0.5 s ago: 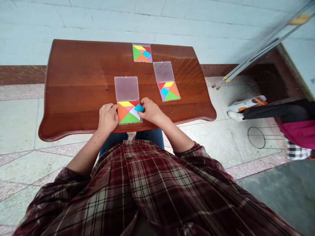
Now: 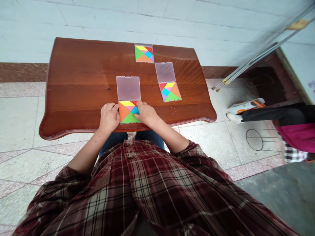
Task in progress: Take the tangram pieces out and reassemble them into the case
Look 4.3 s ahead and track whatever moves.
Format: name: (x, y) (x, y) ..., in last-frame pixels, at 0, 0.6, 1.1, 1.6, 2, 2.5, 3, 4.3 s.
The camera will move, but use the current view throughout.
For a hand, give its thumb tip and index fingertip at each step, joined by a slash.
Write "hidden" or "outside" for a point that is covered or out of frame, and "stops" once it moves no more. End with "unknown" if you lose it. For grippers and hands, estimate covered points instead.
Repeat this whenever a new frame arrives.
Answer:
small purple triangle piece: (151, 113) (151, 113) (152, 111) (142, 114) (142, 115) stops
right hand: (136, 115)/(137, 106) (152, 108)/(150, 103) (151, 114)/(151, 110) (143, 114)/(144, 113) (143, 115)/(145, 115) (143, 114)/(145, 115) (144, 113)/(145, 114) (141, 115)/(139, 118)

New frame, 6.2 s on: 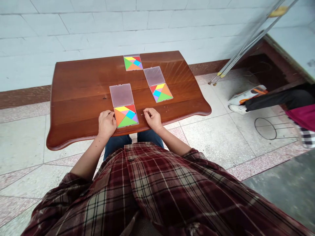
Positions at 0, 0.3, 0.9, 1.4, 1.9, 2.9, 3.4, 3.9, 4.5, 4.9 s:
clear plastic tangram case: (124, 106) (124, 106) (126, 100) (127, 94) stops
blue square tangram piece: (130, 115) (130, 115) (133, 109) (134, 103) stops
small purple triangle piece: (135, 119) (135, 119) (138, 113) (139, 107) stops
left hand: (114, 118)/(116, 115) (113, 118)/(116, 114) (118, 114)/(120, 110) (118, 109)/(120, 104) stops
right hand: (145, 113)/(143, 113) (146, 113)/(143, 114) (141, 112)/(139, 110) (141, 105)/(138, 104) stops

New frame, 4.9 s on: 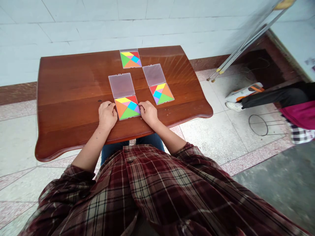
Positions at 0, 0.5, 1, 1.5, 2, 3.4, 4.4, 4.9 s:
clear plastic tangram case: (125, 96) (125, 97) (124, 96) (124, 96) (124, 97) (125, 97) (127, 105) (125, 105)
blue square tangram piece: (132, 106) (132, 106) (132, 106) (132, 106) (132, 106) (132, 106) (134, 115) (133, 115)
small purple triangle piece: (138, 109) (138, 109) (138, 109) (138, 109) (138, 109) (138, 109) (139, 118) (138, 119)
left hand: (113, 110)/(117, 107) (111, 111)/(116, 106) (111, 110)/(116, 106) (114, 113)/(116, 107) (115, 114)/(116, 106) (115, 114)/(117, 107) (118, 124)/(118, 115) (119, 125)/(118, 117)
right hand: (142, 107)/(138, 105) (142, 106)/(138, 106) (141, 106)/(138, 106) (141, 106)/(137, 105) (142, 106)/(138, 104) (141, 106)/(137, 105) (143, 118)/(138, 115) (140, 118)/(137, 117)

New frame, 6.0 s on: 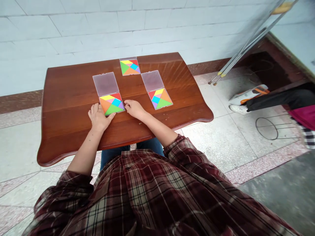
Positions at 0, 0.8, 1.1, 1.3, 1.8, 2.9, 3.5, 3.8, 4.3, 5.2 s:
clear plastic tangram case: (156, 90) (155, 90) (151, 95) (148, 102) (138, 109) stops
yellow parallelogram piece: (159, 92) (159, 92) (154, 97) (151, 104) (142, 112) (140, 110) (140, 112) (141, 111) (141, 112) (157, 105)
red triangle piece: (151, 94) (151, 94) (147, 101) (142, 107) (132, 113) stops
blue square tangram piece: (156, 100) (156, 100) (152, 106) (146, 113) (135, 120) stops
small pink triangle piece: (159, 96) (159, 96) (155, 102) (149, 109) (139, 116) stops
large orange triangle piece: (165, 96) (165, 96) (162, 102) (157, 110) (147, 119) stops
large green triangle piece: (163, 104) (163, 104) (160, 110) (153, 117) (143, 126) stops
left hand: (114, 114)/(104, 105) (117, 114)/(109, 103) (132, 125)/(132, 116) (140, 127)/(140, 117) (134, 125)/(132, 115) (135, 117)/(134, 111) stops
right hand: (127, 106)/(122, 106) (163, 86)/(162, 85) (163, 91)/(159, 92) (158, 99)/(156, 99) (150, 114)/(149, 110) (140, 113)/(138, 107) (143, 113)/(141, 109) (143, 113)/(140, 110) (143, 115)/(142, 110) (155, 104)/(156, 102)

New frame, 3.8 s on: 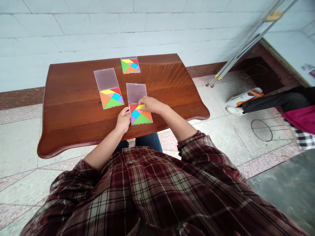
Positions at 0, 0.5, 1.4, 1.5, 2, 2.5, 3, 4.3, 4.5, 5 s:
yellow parallelogram piece: (140, 107) (141, 108) (156, 102) stops
red triangle piece: (132, 107) (132, 107) (132, 107) (132, 107) (132, 107) (131, 107) (130, 107) (162, 100) stops
right hand: (142, 110)/(139, 107) (142, 112)/(142, 107) (154, 101)/(155, 99) (145, 103)/(145, 102) (137, 103)/(140, 101) (135, 107)/(136, 103) (134, 104)/(136, 104) (138, 118)/(135, 109) (137, 118)/(135, 110) (137, 111)/(140, 108)

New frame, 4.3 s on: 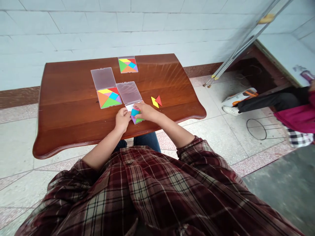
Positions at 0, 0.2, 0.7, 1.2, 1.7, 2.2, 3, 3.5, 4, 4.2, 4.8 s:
blue square tangram piece: (134, 113) (134, 113) (135, 110) (155, 101) stops
small pink triangle piece: (137, 110) (137, 110) (137, 110) (137, 110) (136, 110) (137, 107) (155, 93) stops
large orange triangle piece: (145, 112) (145, 112) (145, 112) (145, 112) (145, 112) (145, 112) (145, 112) (146, 112) (148, 110) (147, 110) (167, 99)
right hand: (136, 117)/(133, 109) (134, 117)/(132, 110) (134, 111)/(137, 108) (158, 99)/(157, 98) (137, 112)/(134, 109) (136, 110)/(136, 108) (146, 101)/(147, 102) (141, 107)/(143, 102) (146, 103)/(145, 102) (149, 104)/(146, 106) (169, 95)/(168, 96)

